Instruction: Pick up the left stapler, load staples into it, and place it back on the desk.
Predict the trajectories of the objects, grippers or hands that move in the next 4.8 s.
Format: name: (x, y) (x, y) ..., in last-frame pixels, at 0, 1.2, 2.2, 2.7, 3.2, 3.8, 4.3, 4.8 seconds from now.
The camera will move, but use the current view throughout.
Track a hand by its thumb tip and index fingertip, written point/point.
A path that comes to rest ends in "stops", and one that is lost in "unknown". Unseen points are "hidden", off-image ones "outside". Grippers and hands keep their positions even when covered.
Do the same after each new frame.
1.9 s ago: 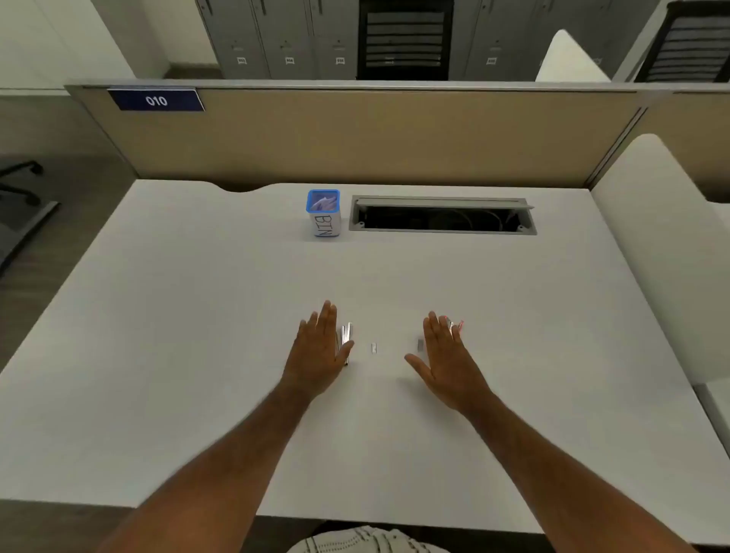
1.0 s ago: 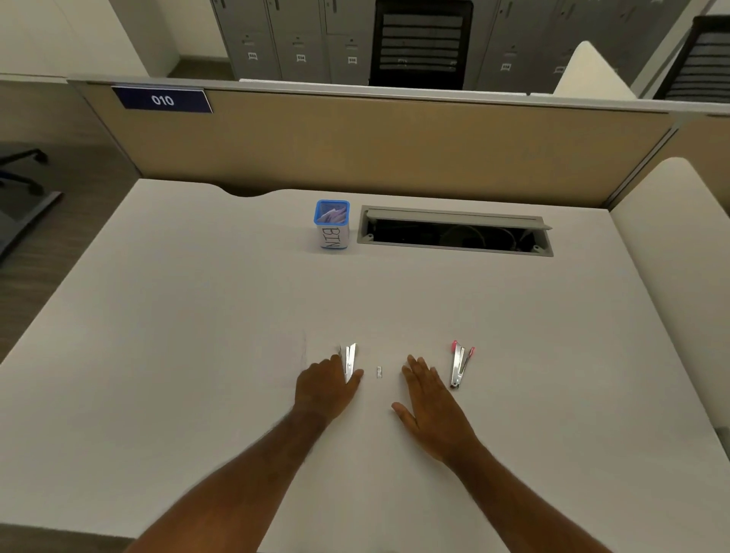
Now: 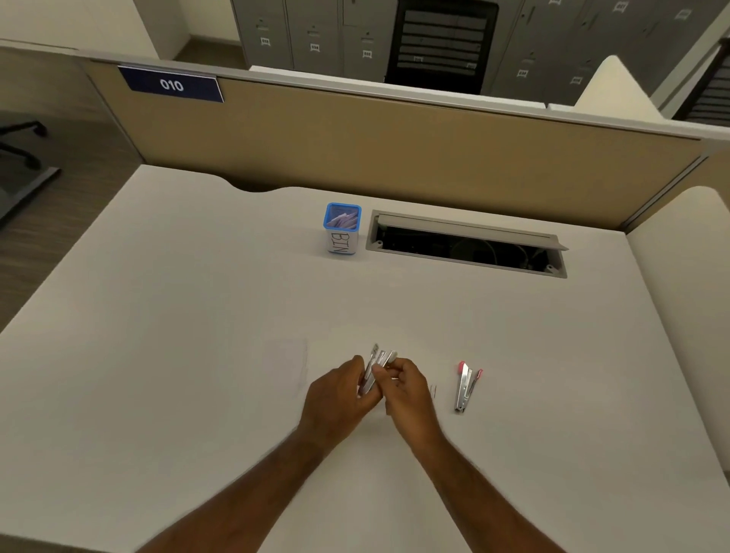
silver and white stapler: (375, 369) (371, 365) (375, 373) (389, 366) (389, 364) (367, 374) (358, 374) (355, 378)
left hand: (379, 377)/(358, 386) (361, 346)/(367, 356) (359, 361)/(360, 370) (352, 362)/(359, 358) (348, 361)/(358, 353) (361, 375)/(369, 368) (367, 379)/(376, 376) (364, 384)/(373, 381)
right hand: (378, 365)/(379, 363) (372, 360)/(368, 342) (372, 367)/(372, 355) (416, 353)/(416, 349) (433, 373)/(421, 367) (382, 363)/(383, 387) (368, 369)/(375, 395) (366, 374)/(373, 399)

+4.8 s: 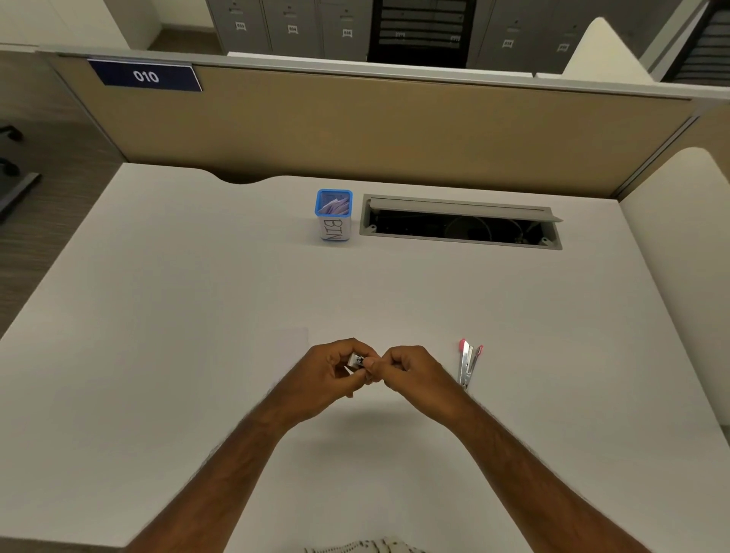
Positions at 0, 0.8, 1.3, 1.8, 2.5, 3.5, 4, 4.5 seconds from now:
silver and white stapler: (358, 361) (368, 365) (369, 362) (375, 363) (365, 353) (344, 350) stops
left hand: (368, 367)/(377, 363) (368, 369)/(373, 361) (364, 364)/(369, 356) (358, 361)/(363, 352) (339, 355)/(343, 345) (320, 356)/(322, 345) stops
right hand: (368, 357)/(378, 381) (387, 362)/(373, 383) (391, 360)/(378, 365) (396, 354)/(395, 366) (414, 335)/(412, 338) (386, 371)/(394, 376) (402, 384)/(407, 380) (408, 373)/(402, 372)

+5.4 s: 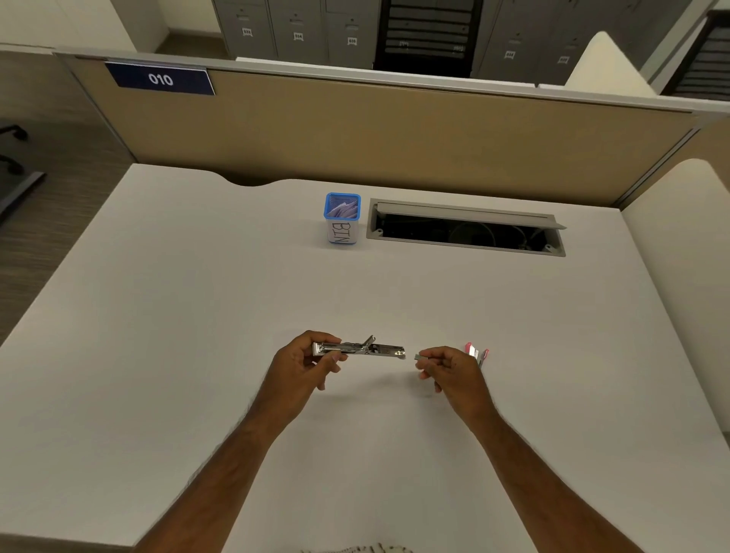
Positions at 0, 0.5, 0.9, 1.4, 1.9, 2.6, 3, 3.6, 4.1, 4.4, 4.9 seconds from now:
silver and white stapler: (359, 349) (369, 355) (372, 357) (373, 357) (373, 358) (368, 352) (367, 345) (365, 342) (369, 349) (365, 352) (362, 354)
small strip of staples: (417, 357) (388, 334) (371, 351) (373, 354) (370, 357) (371, 350) (369, 344) hidden hidden hidden hidden
left hand: (333, 353)/(337, 343) (351, 359)/(355, 348) (357, 359)/(361, 351) (358, 360)/(362, 351) (358, 362)/(361, 353) (357, 358)/(361, 346) (357, 356)/(360, 342) (355, 353)/(360, 339) (356, 353)/(361, 344) (360, 356)/(366, 347) (364, 359)/(371, 350)
right hand: (423, 363)/(420, 357) (392, 336)/(388, 332) (377, 351)/(374, 349) (379, 354)/(376, 353) (377, 360)/(371, 351) (381, 351)/(381, 352) (381, 340)/(386, 323) (378, 337)/(378, 325) (392, 342)/(393, 348) (387, 347)/(392, 358) (386, 363)/(376, 357)

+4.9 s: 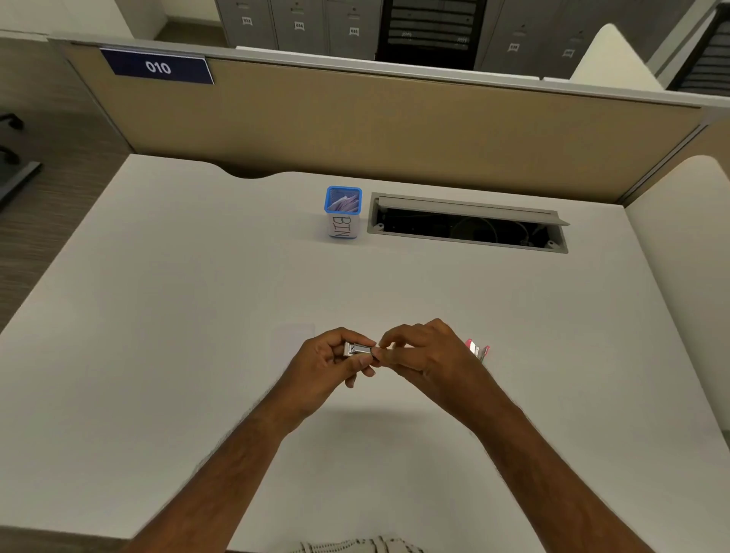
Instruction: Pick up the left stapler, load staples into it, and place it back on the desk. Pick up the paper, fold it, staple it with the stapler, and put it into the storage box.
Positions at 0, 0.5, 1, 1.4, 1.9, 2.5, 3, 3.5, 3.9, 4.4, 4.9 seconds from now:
silver and white stapler: (363, 350) (393, 352) (403, 366) (398, 369) (394, 361) (391, 364) (392, 366) (394, 370) (407, 366) (399, 364) (392, 366)
left hand: (365, 355)/(371, 346) (353, 349)/(359, 341) (362, 362)/(366, 357) (374, 364)/(379, 364) (378, 364)/(374, 366) (371, 374)/(376, 340) (370, 372)/(375, 344) (373, 388)/(383, 345) (291, 351)/(279, 331) (294, 351)/(283, 330) (294, 351)/(274, 328)
right hand: (387, 360)/(376, 353) (411, 363)/(409, 335) (422, 355)/(426, 346) (393, 352)/(396, 343) (381, 381)/(386, 344) (387, 376)/(386, 358) (387, 378)/(386, 360) (388, 380)/(389, 383) (401, 377)/(405, 378) (396, 378)/(401, 377) (384, 372)/(402, 368)

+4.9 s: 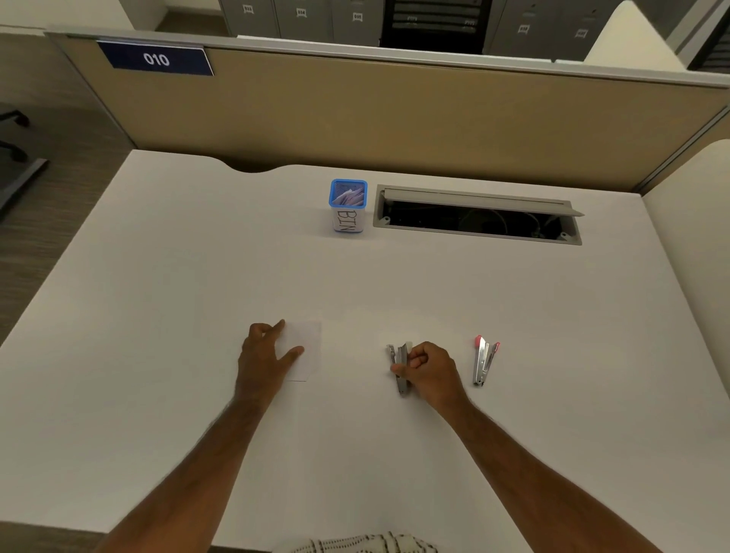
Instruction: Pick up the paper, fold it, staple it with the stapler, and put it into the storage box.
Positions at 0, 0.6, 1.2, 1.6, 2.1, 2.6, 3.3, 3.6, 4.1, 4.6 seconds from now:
silver and white stapler: (400, 368) (397, 366) (405, 391) stops
small white paper sheet: (299, 350) (299, 343) (307, 360) (359, 375) (400, 381) (406, 386) (408, 383) (410, 390) (406, 398) (410, 400)
left hand: (300, 349)/(279, 325) (303, 352)/(292, 337) (317, 347)/(293, 319) (364, 349)/(357, 331) (375, 343)/(377, 339) (381, 359)/(384, 362) (379, 360)/(377, 355) (382, 365)/(380, 362) (382, 353)/(384, 353) (378, 356)/(382, 363)
right hand: (391, 369)/(410, 366) (388, 367)/(414, 356) (396, 355)/(413, 353) (376, 356)/(374, 348) (399, 359)/(394, 347) (413, 362)/(397, 346) (412, 342)/(400, 336) (401, 347)/(395, 352) (394, 354)/(393, 361) (399, 361)/(395, 365)

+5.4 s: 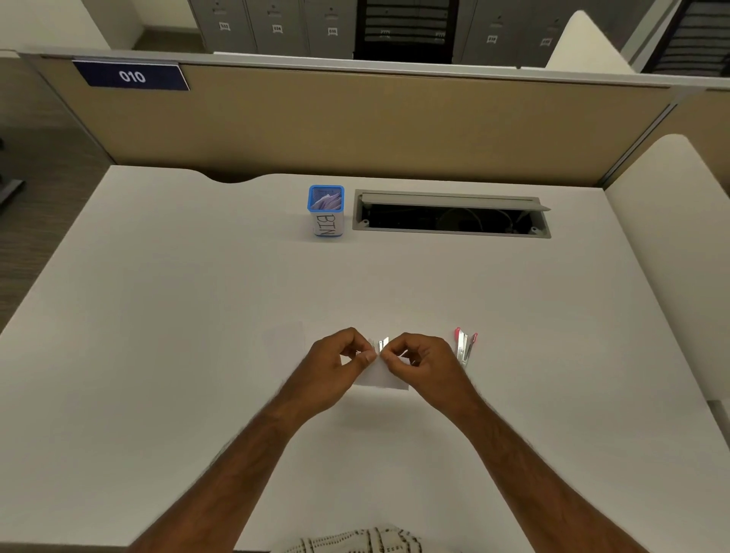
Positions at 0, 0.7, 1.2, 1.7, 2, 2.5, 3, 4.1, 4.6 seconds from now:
silver and white stapler: (382, 347) (382, 347) (382, 347) (382, 347) (376, 355) (375, 349) (391, 363) (374, 375) hidden
small white paper sheet: (380, 373) (371, 372) (361, 357) (342, 359) (335, 361) (333, 358) (338, 357) (351, 353) (357, 356)
left hand: (369, 349)/(370, 355) (363, 349)/(362, 355) (349, 351)/(352, 350) (330, 355)/(332, 355) (322, 358)/(324, 358) (321, 354)/(323, 355) (326, 354)/(329, 352) (340, 342)/(344, 335) (347, 343)/(351, 336)
right hand: (387, 354)/(383, 358) (382, 358)/(381, 358) (378, 363)/(378, 367) (379, 363)/(400, 368) (372, 361)/(396, 359) (380, 362)/(394, 364) (381, 372)/(386, 364) (370, 357)/(371, 372) (362, 352)/(361, 364)

